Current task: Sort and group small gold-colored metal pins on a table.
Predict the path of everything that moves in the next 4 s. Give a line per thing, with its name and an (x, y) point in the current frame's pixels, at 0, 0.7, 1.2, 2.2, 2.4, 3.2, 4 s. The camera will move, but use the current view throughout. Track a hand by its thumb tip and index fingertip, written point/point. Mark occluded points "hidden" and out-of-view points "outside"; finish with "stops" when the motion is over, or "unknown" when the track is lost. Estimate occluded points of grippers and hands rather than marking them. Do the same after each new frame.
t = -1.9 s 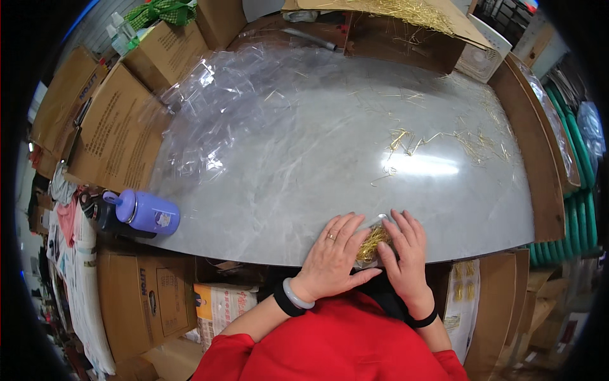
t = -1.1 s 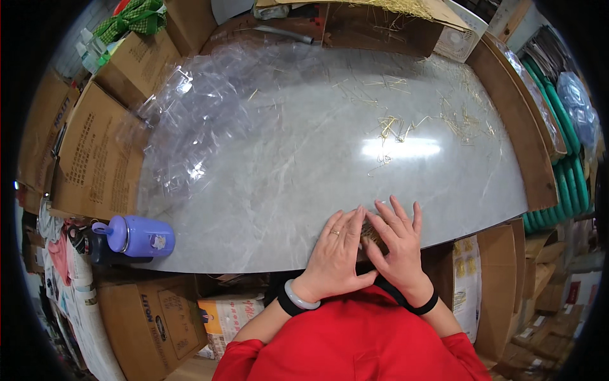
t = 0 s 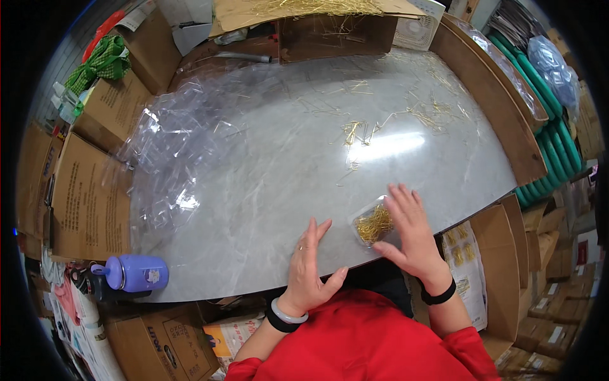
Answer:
clear plastic case of gold pins: (373, 224) (388, 219) (382, 227) (481, 179) (482, 172) (491, 176) (491, 176)
left hand: (343, 267)/(308, 216) (345, 258)/(331, 219) (377, 251)/(380, 217) (366, 257)/(364, 216) (360, 256)/(358, 217) (398, 294)/(401, 264) (393, 295)/(395, 266)
right hand: (373, 245)/(385, 198) (403, 224)/(410, 198) (395, 229)/(401, 204) (480, 191)/(490, 176) (480, 183)/(492, 168) (410, 177)/(396, 166) (381, 198)/(372, 186)

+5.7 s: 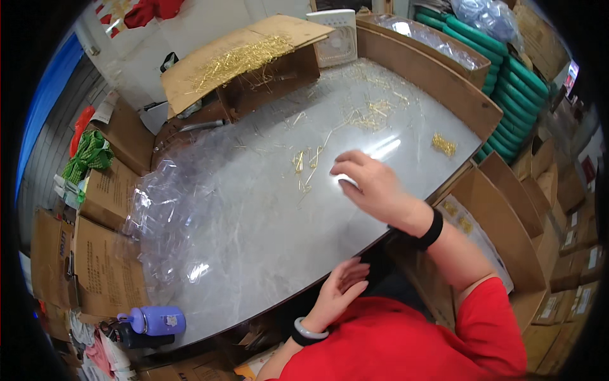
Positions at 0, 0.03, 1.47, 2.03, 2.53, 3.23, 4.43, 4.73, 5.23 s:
small bunch of gold pins: (368, 116) (368, 116) (322, 154) (305, 182) (305, 182) (305, 182) (305, 182) (305, 182) (296, 206)
wide pile of gold pins: (371, 78) (371, 78) (371, 78) (371, 78) (372, 79) (356, 85) (304, 154) stops
left hand: (361, 284)/(357, 258) (358, 286)/(356, 261) (306, 281)/(293, 268) (307, 275)/(295, 264) (301, 283)/(291, 272) (309, 305)/(294, 293) (308, 279)/(296, 271) (310, 275)/(295, 266) (308, 268)/(293, 260)
right hand: (340, 185)/(330, 173) (344, 175)/(335, 162) (323, 139)/(342, 122) (379, 136)/(400, 126) (382, 73)/(393, 72) (341, 99)/(347, 87) (274, 154)/(267, 140) (294, 195)/(300, 196) (311, 227)/(299, 216)

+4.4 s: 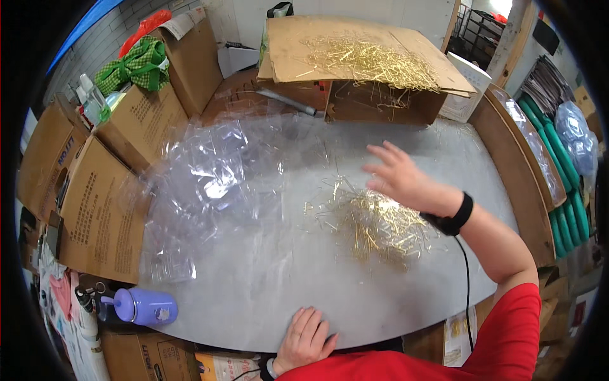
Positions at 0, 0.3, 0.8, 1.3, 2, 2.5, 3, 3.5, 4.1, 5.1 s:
small bunch of gold pins: (383, 240) (383, 240) (360, 261) (368, 300) stops
left hand: (332, 334)/(325, 323) (336, 331)/(328, 319) (338, 325)/(330, 313) (338, 324)/(332, 313) (386, 376)/(397, 340) outside/(404, 358) outside outside outside outside
right hand: (367, 196)/(362, 171) (382, 272)/(376, 261) (364, 290)/(355, 270) (461, 338)/(445, 326) (460, 284)/(455, 283) (417, 341)/(426, 336) unknown

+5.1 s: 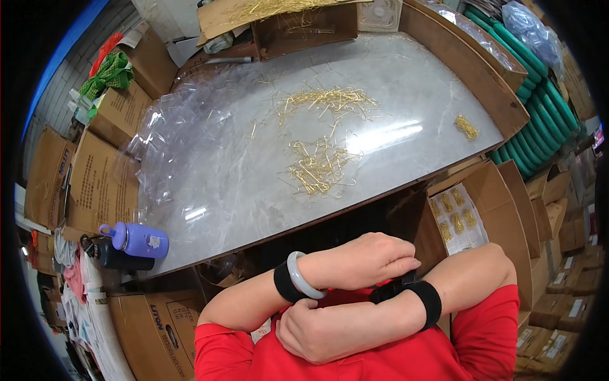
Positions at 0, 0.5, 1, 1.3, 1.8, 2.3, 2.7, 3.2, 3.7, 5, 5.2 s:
small bunch of gold pins: (319, 167) (319, 167) (319, 167) (319, 167) (319, 167) (319, 167) (319, 167) (319, 167) (319, 167) (319, 158) (328, 155)
left hand: (414, 271)/(398, 270) (406, 291)/(419, 285) (398, 293)/(417, 286) (396, 300)/(413, 291) (404, 296)/(418, 271) (408, 239)/(422, 228) (414, 256)/(426, 234) (415, 276)/(426, 244) (417, 268)/(418, 264) (297, 222)/(290, 198) (306, 218)/(293, 191)
right hand: (306, 332)/(302, 316) (307, 343)/(308, 327) (304, 350)/(304, 332) (308, 351)/(307, 334) (306, 351)/(306, 335) (336, 242)/(322, 222) (523, 230)/(522, 179) (481, 131)/(461, 108) (407, 144)/(401, 126) (325, 197)/(318, 176) (334, 193)/(326, 174)

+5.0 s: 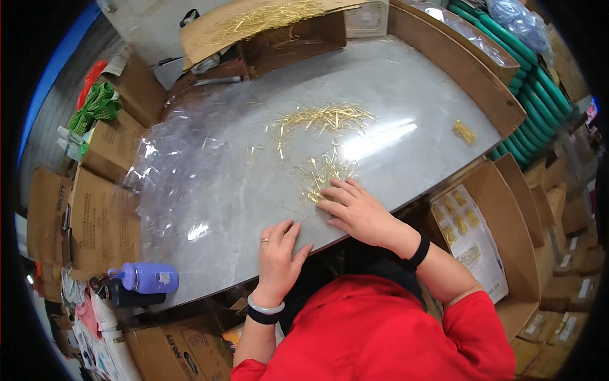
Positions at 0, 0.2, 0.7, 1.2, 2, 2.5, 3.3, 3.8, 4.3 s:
small bunch of gold pins: (324, 181) (333, 178) (334, 177) (309, 205) (313, 206) (324, 215) (326, 213) (327, 212) (314, 221)
left hand: (307, 247)/(298, 224) (315, 241)/(300, 216) (321, 241)/(299, 213) (322, 245)/(293, 215) (324, 234)/(282, 196) (330, 235)/(306, 195) (334, 235)/(315, 198) (335, 233)/(317, 197) (320, 246)/(292, 203)
right hand: (333, 219)/(324, 199) (341, 214)/(332, 196) (345, 200)/(350, 171) (341, 215)/(325, 202) (327, 213)/(328, 184) (336, 225)/(326, 201) (352, 214)/(338, 186) (345, 220)/(332, 192) (336, 234)/(320, 202)

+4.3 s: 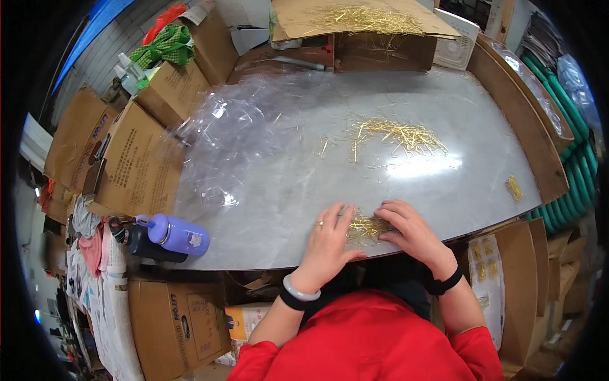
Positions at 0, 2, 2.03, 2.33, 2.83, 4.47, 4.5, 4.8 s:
small bunch of gold pins: (366, 229) (376, 228) (376, 228) (363, 236) (352, 224) (369, 228) stops
left hand: (362, 254)/(351, 205) (372, 245)/(370, 212) (371, 245)/(369, 212) (364, 251)/(356, 204) (331, 237)/(341, 217) (369, 246)/(365, 210) (368, 245)/(364, 210) (367, 243)/(361, 213)
right hand: (380, 246)/(376, 212) (384, 241)/(385, 211) (385, 241)/(386, 209) (373, 253)/(369, 219) (370, 243)/(360, 227) (378, 234)/(377, 203) (375, 236)/(373, 203) (378, 239)/(373, 206)

